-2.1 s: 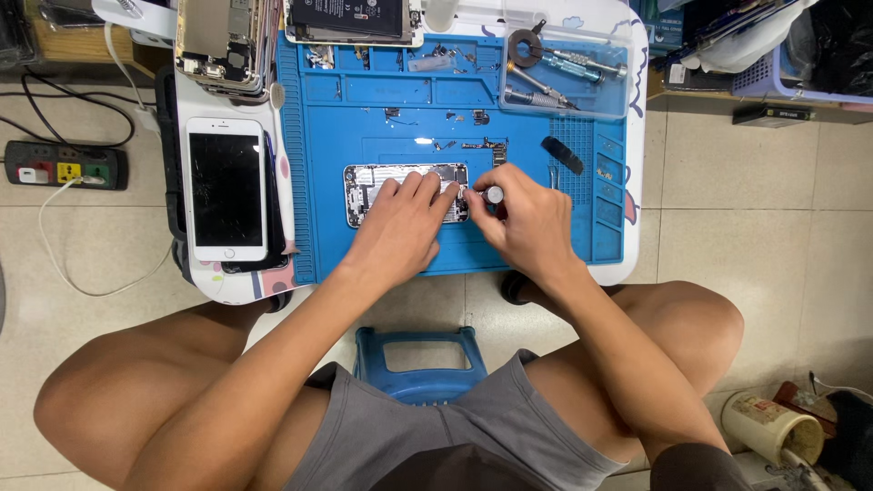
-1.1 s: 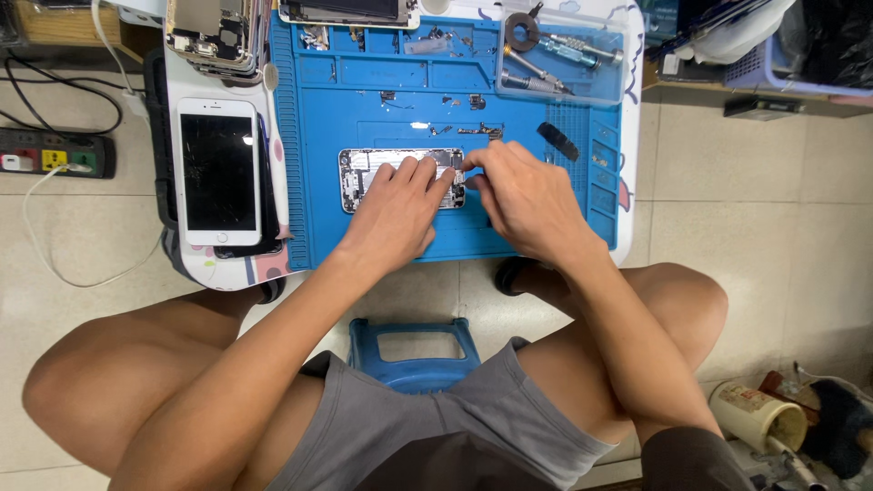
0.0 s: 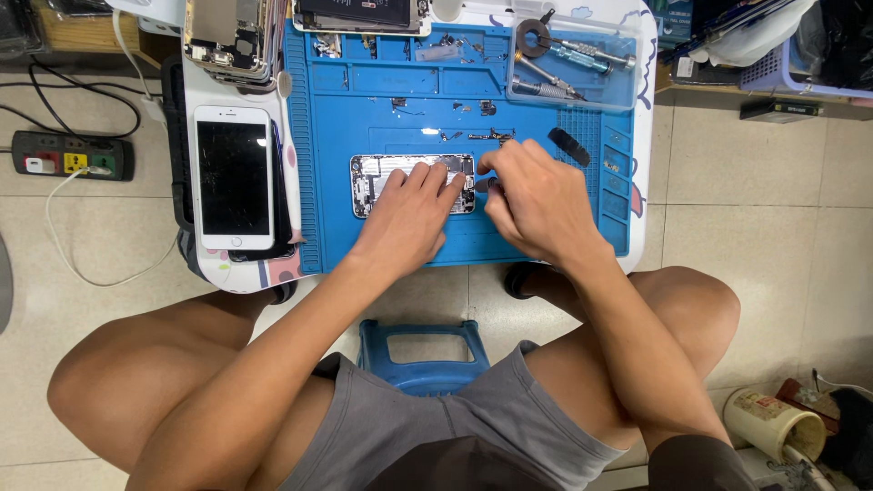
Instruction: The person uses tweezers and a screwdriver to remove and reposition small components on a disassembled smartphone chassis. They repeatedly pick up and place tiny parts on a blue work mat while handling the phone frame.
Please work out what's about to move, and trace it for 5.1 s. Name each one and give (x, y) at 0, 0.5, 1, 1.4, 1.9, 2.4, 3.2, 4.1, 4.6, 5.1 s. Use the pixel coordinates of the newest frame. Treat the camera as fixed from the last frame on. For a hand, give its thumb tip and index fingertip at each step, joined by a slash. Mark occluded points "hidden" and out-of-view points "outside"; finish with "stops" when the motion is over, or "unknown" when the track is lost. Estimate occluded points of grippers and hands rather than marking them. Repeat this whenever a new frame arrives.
silver precision screwdriver: (484, 184) (488, 184) (486, 186) (489, 185) (498, 180) (609, 58) (570, 75) stops
curved metal tweezers: (571, 186) (571, 186) (571, 186) (571, 186) (571, 186) (571, 186) (571, 186) (587, 228) (596, 207) (605, 184)
right hand: (492, 184)/(482, 171) (499, 188)/(488, 176) (494, 185)/(484, 170) (489, 189)/(487, 175) (508, 168)/(500, 166) (634, 62)/(621, 45) (591, 94)/(586, 77) (582, 210)/(548, 195) (561, 208)/(566, 221) (585, 180)/(584, 185)

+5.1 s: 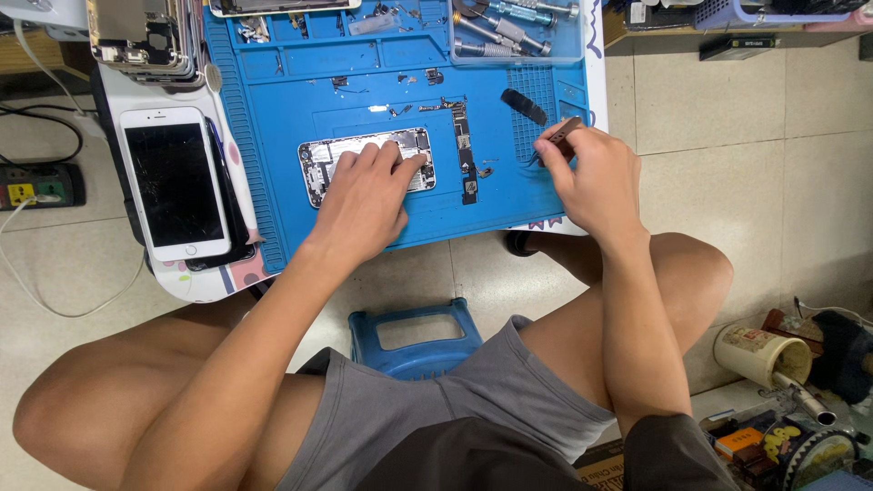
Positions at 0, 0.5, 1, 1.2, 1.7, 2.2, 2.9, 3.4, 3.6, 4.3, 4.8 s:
curved metal tweezers: (557, 138) (508, 143) (458, 142) (455, 145) (454, 149) (455, 152) (458, 149) (462, 149) (461, 151) (464, 148) (476, 138)
left hand: (391, 203)/(417, 162) (392, 203)/(416, 162) (393, 203)/(415, 162) (394, 202)/(416, 162) (395, 202)/(417, 163) (392, 200)/(417, 163) (394, 203)/(415, 168) (393, 203)/(414, 169) (392, 203)/(414, 168) (391, 201)/(414, 167) (417, 170)/(426, 165)
right hand: (542, 138)/(542, 144) (478, 150)/(476, 154) (439, 145)/(442, 156) (437, 149)/(436, 155) (438, 153)/(438, 157) (439, 152)/(439, 158) (441, 148)/(439, 157) (442, 149)/(442, 154) (442, 151)/(441, 156) (443, 147)/(443, 154) (452, 144)/(447, 154)

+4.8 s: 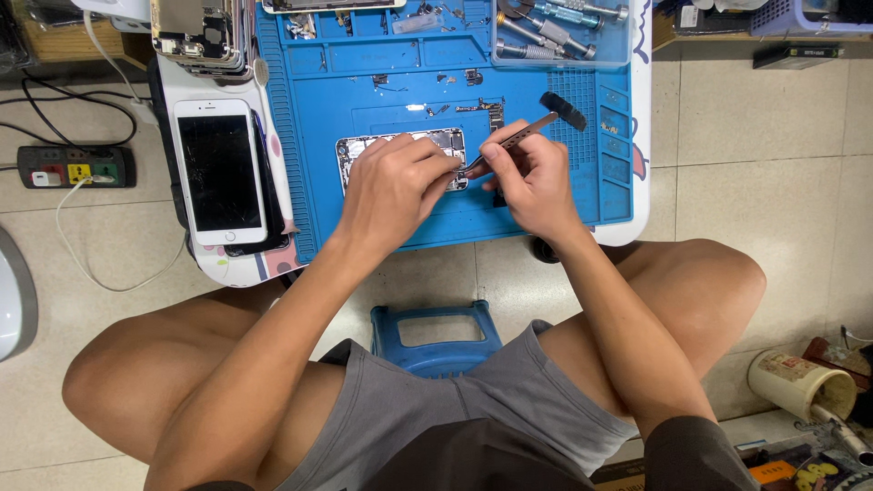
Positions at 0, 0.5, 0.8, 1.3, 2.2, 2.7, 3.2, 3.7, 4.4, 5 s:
curved metal tweezers: (510, 140) (535, 131) (557, 174) (536, 195) (537, 194) (534, 199) (547, 203) (496, 222) stops
left hand: (448, 170)/(457, 165) (444, 156)/(455, 156) (460, 159)/(469, 151) (461, 161)/(470, 147) (468, 166)/(472, 151) (470, 170)/(474, 159) (462, 185)/(463, 135) (417, 189)/(430, 163) stops
right hand: (485, 145)/(480, 155) (512, 132)/(503, 138) (526, 169)/(529, 156) (497, 180)/(494, 177) (496, 181)/(495, 173) (502, 184)/(498, 185) (519, 194)/(518, 194) (480, 214)/(474, 212) stops

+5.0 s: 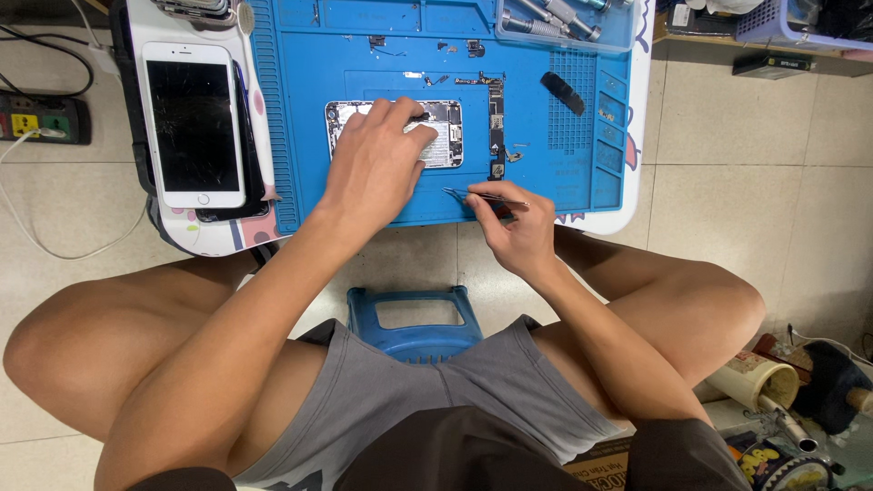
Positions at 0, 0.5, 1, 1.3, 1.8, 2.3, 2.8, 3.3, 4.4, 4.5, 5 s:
curved metal tweezers: (491, 199) (510, 149) (490, 155) (486, 155) (484, 152) (493, 148) (491, 152) (492, 157) (561, 126) (557, 126) (553, 125)
left hand: (411, 162)/(427, 139) (424, 163)/(434, 134) (426, 160)/(438, 135) (425, 161)/(437, 134) (425, 159)/(438, 138) (423, 160)/(434, 138) (432, 150)/(434, 148) (435, 147)/(432, 151) stops
right hand: (472, 193)/(467, 189) (490, 142)/(490, 140) (474, 146)/(471, 144) (471, 146)/(467, 145) (469, 145)/(464, 143) (473, 138)/(469, 140) (470, 142)/(464, 142) (469, 147)/(464, 151) (552, 114)/(527, 105) (548, 113)/(522, 105) (542, 113)/(518, 102)

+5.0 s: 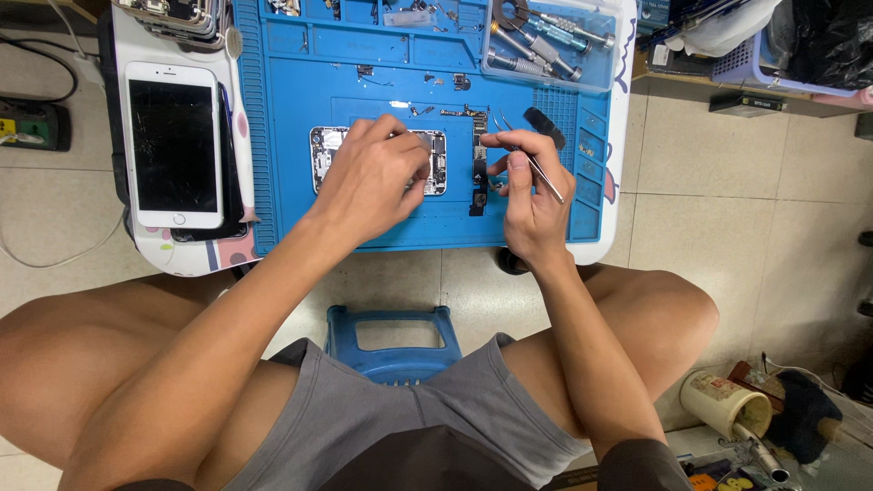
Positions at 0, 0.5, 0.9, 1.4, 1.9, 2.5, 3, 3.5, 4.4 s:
curved metal tweezers: (532, 162) (527, 161) (525, 163) (521, 161) (507, 180) (493, 196) (472, 219) (461, 224) (468, 215)
left hand: (419, 180)/(419, 183) (417, 180)/(415, 181) (421, 179)/(419, 180) (426, 189)/(422, 192) (443, 173)/(437, 177) (438, 199)/(434, 200) (428, 211)/(416, 215) (403, 197)/(401, 200) (412, 202)/(417, 201)
right hand: (522, 150)/(499, 138) (518, 151)/(495, 139) (514, 152)/(492, 140) (511, 153)/(489, 141) (482, 161)/(478, 158) (449, 197)/(467, 192) (444, 208)/(447, 213) (445, 207)/(443, 213) (451, 202)/(460, 219)

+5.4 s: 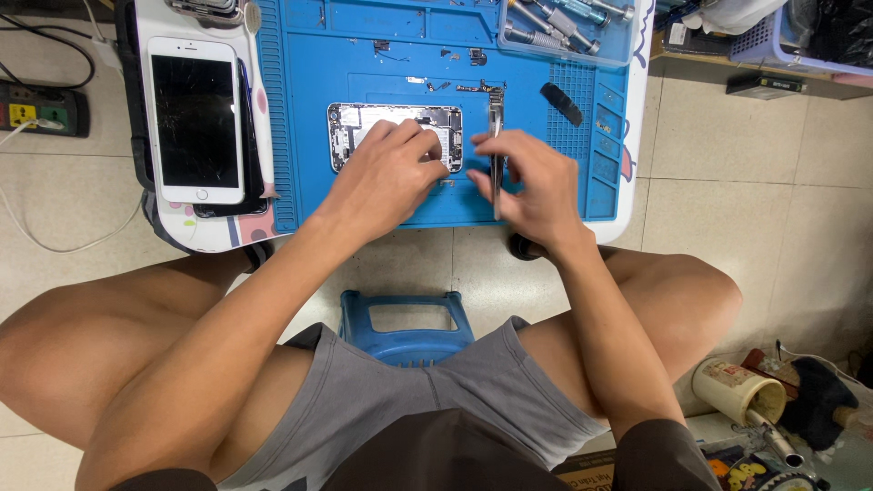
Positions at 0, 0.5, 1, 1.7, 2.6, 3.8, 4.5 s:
silver precision screwdriver: (565, 23) (565, 23) (565, 23) (565, 23) (565, 23) (670, 50) hidden
curved metal tweezers: (496, 166) (603, 132) (589, 164) (584, 178) stops
left hand: (432, 174)/(438, 175) (438, 162)/(446, 147) stops
right hand: (469, 167)/(474, 153) (625, 117)/(629, 107) (584, 167)/(580, 156) (619, 54)/(618, 44) (608, 11)/outside outside outside

